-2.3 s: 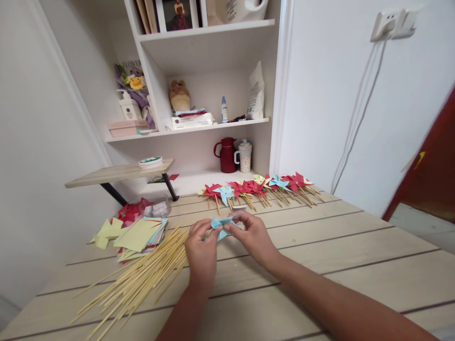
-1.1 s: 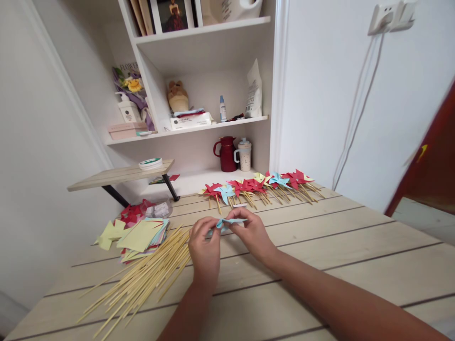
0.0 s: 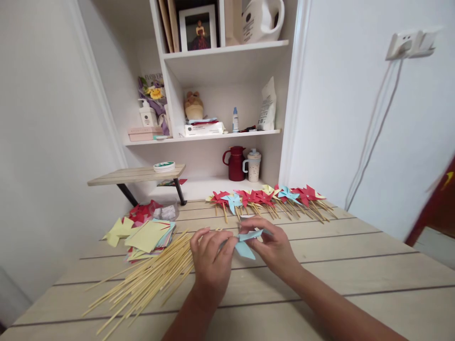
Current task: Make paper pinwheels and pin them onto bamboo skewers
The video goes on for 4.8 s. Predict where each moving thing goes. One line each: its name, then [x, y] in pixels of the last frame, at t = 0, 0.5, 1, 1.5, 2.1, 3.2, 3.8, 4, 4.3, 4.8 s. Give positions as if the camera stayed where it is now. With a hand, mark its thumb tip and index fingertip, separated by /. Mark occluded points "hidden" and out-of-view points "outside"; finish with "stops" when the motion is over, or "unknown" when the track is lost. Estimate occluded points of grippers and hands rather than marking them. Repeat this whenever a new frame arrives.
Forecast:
light blue paper pinwheel: [244, 242] [244, 247] [246, 249] [246, 251] [235, 234] [256, 217] [254, 221] stops
left hand: [229, 240]/[239, 241] [229, 242]/[240, 243] [232, 243]/[243, 244] [232, 242]/[243, 244] [232, 237]/[234, 237] [212, 229]/[219, 230] [186, 223]/[191, 220] [197, 240]/[200, 241] [191, 269]/[192, 273] [194, 268]/[197, 274]
right hand: [243, 237]/[241, 229] [246, 238]/[242, 243] [246, 238]/[246, 243] [247, 238]/[244, 243] [238, 239]/[240, 236] [258, 216]/[262, 214] [255, 220]/[259, 217] stops

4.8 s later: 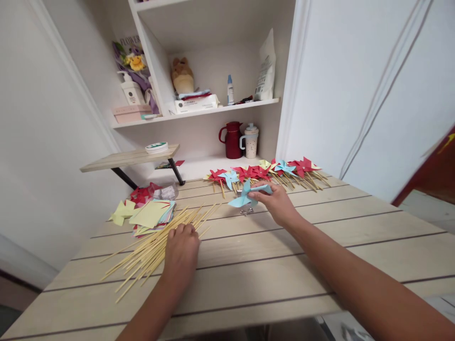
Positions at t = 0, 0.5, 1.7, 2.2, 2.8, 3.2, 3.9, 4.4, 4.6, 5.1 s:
light blue paper pinwheel: [246, 195] [251, 188] [246, 200] [239, 220] [241, 221] [242, 219] stops
bamboo skewer: hidden [229, 218] [208, 212] [215, 211] [225, 215] [226, 215] [229, 216] stops
left hand: [195, 238]/[198, 242] [222, 222]/[224, 226] [211, 207]/[214, 203] [219, 208]/[224, 209] [228, 215]/[234, 219] [228, 216]/[235, 220] [230, 221]/[238, 219] [228, 222]/[237, 217] [226, 222]/[236, 216] [225, 222]/[233, 217]
right hand: [248, 194]/[251, 191] [252, 187]/[253, 186] [248, 198]/[250, 195] [244, 214]/[239, 217] [248, 214]/[240, 218] [248, 213]/[241, 215] [248, 212]/[241, 216] [248, 212]/[242, 215] [248, 212]/[242, 214] [247, 212]/[246, 213]

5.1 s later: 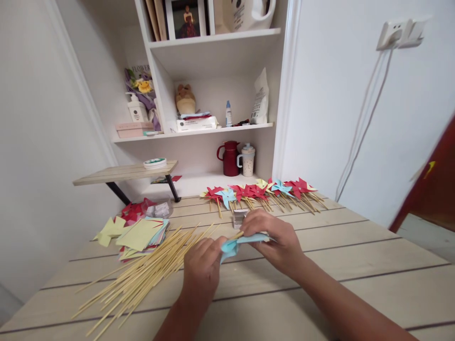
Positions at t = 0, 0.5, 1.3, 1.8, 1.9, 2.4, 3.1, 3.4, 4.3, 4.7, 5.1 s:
light blue paper pinwheel: [237, 243] [241, 245] [242, 244] [211, 223] [204, 216] [194, 216] [193, 214] [194, 210] [196, 205] [234, 171] [272, 170]
bamboo skewer: [226, 242] [227, 244] [227, 243] [203, 244] [204, 238] [203, 251] [206, 249] [207, 242] [210, 231] [242, 197] [280, 193]
left hand: [222, 247]/[230, 242] [220, 249]/[225, 240] [221, 249]/[227, 242] [207, 233]/[212, 239] [206, 229]/[210, 234] [201, 228]/[204, 231] [203, 227]/[203, 229] [209, 229]/[210, 230] [219, 235]/[222, 236] [218, 234]/[225, 238] [241, 268]/[246, 270]
right hand: [245, 237]/[243, 238] [245, 239]/[240, 239] [248, 237]/[239, 235] [243, 223]/[244, 197] [243, 218]/[243, 200] [214, 266]/[212, 259] [210, 273]/[214, 263] [211, 264]/[216, 262] [216, 253]/[221, 252] [244, 212]/[248, 216] [284, 205]/[283, 207]

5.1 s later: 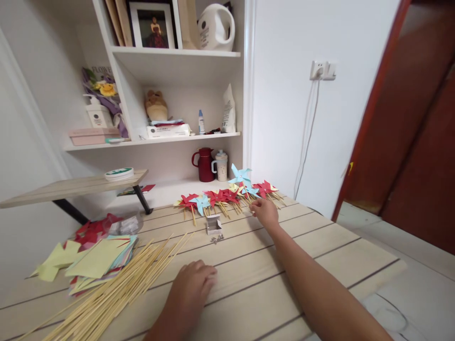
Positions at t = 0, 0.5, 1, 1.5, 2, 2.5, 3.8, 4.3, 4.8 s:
light blue paper pinwheel: [240, 176] [242, 182] [242, 189] stops
left hand: [213, 276]/[219, 277] [213, 281]/[220, 277] [213, 283]/[220, 278] [214, 283]/[221, 278] [192, 266]/[198, 272] [163, 252]/[172, 247] [102, 263]/[108, 260] [96, 274]/[110, 264] [98, 278]/[109, 263]
right hand: [252, 207]/[251, 210] [257, 207]/[255, 207] [258, 208]/[255, 208] [260, 200]/[260, 205] [225, 213]/[223, 216] [224, 215]/[223, 219] [218, 224]/[221, 233] [217, 226]/[220, 235] [215, 229]/[220, 241]

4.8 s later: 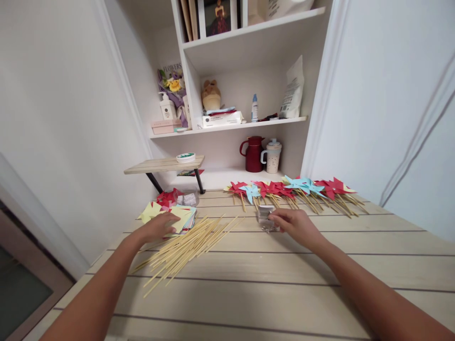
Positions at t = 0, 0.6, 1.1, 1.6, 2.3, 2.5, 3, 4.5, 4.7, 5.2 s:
left hand: [175, 230]/[179, 222] [177, 230]/[180, 221] [179, 231]/[180, 222] [174, 229]/[179, 221] [170, 217]/[172, 218] [172, 216]/[170, 227] [174, 215]/[177, 221] [174, 221]/[176, 226] [172, 220]/[173, 227] [177, 222]/[176, 222]
right hand: [271, 216]/[275, 229] [270, 220]/[273, 231] [269, 223]/[272, 234] [268, 224]/[272, 234] [268, 227]/[268, 234] [268, 227]/[267, 235] [269, 229]/[267, 235] [270, 235]/[267, 239] stops

